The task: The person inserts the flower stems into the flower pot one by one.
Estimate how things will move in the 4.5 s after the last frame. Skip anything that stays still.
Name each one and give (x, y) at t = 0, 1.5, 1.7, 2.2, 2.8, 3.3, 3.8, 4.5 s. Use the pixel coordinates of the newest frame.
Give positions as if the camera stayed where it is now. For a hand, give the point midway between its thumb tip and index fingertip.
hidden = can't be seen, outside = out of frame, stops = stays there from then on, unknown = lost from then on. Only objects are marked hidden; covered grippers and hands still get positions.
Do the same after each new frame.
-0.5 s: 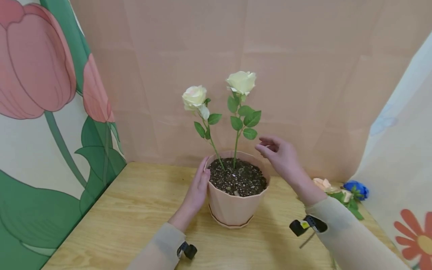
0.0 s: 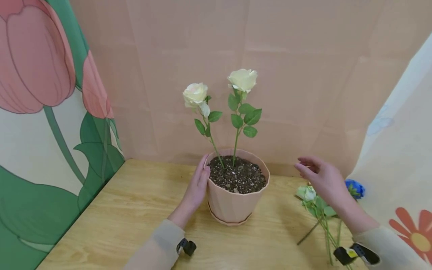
large peach rose with leafy stem: (323, 210) (323, 210) (324, 208) (323, 208) (331, 208) (338, 193) (342, 173) (317, 132)
right hand: (304, 162) (333, 217) (331, 218) (332, 221) (340, 216) (340, 201) (325, 181) (306, 152)

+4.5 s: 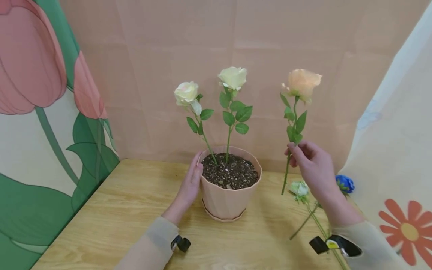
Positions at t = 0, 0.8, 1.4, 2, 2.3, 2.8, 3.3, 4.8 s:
large peach rose with leafy stem: (295, 125) (268, 111) (252, 119) (248, 123) (247, 123) (244, 124) (245, 125) (251, 125)
right hand: (296, 148) (266, 128) (255, 133) (249, 141) (249, 143) (248, 146) (247, 147) (281, 157)

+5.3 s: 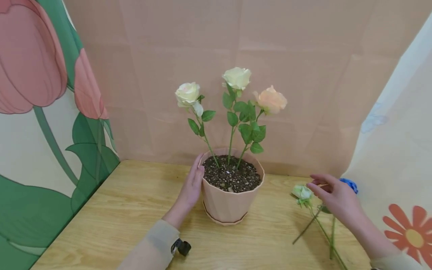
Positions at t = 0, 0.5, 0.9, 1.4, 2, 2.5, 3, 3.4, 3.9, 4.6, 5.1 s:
small peach rose with dark stem: (320, 209) (320, 209) (320, 209) (320, 209) (320, 209) (318, 207) (317, 207) (318, 207) (321, 206) (326, 190) (333, 171)
right hand: (317, 180) (336, 199) (336, 206) (333, 209) (333, 211) (331, 211) (329, 210) (327, 211) (329, 210) (334, 191) (338, 175)

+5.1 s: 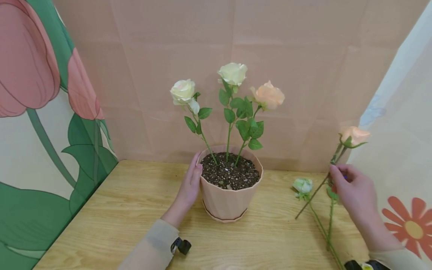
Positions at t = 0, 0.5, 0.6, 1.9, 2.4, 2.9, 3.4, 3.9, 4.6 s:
small peach rose with dark stem: (331, 170) (335, 141) (333, 135) (252, 110) (233, 117) (229, 122) (228, 124) stops
right hand: (337, 170) (338, 147) (337, 141) (256, 118) (240, 123) (235, 125) (235, 130) (234, 131) (231, 139)

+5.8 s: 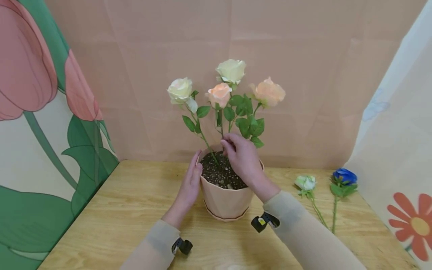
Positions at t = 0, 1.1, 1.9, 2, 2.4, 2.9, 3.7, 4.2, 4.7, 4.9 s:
right hand: (229, 143) (227, 144) (228, 142) (228, 142) (230, 139) (242, 147) (288, 164) (310, 177) (321, 190) (322, 195)

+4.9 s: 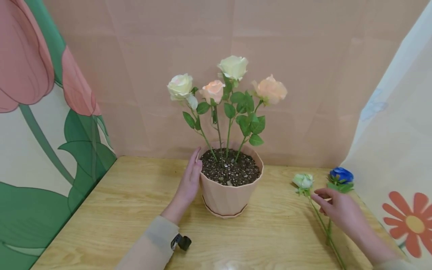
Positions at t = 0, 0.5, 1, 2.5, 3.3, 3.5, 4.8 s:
pale green rose: (314, 207) (314, 207) (314, 208) (315, 209) (318, 198) (317, 190) (317, 135)
right hand: (320, 194) (320, 202) (322, 203) (322, 212) (326, 198) (325, 191) (313, 143)

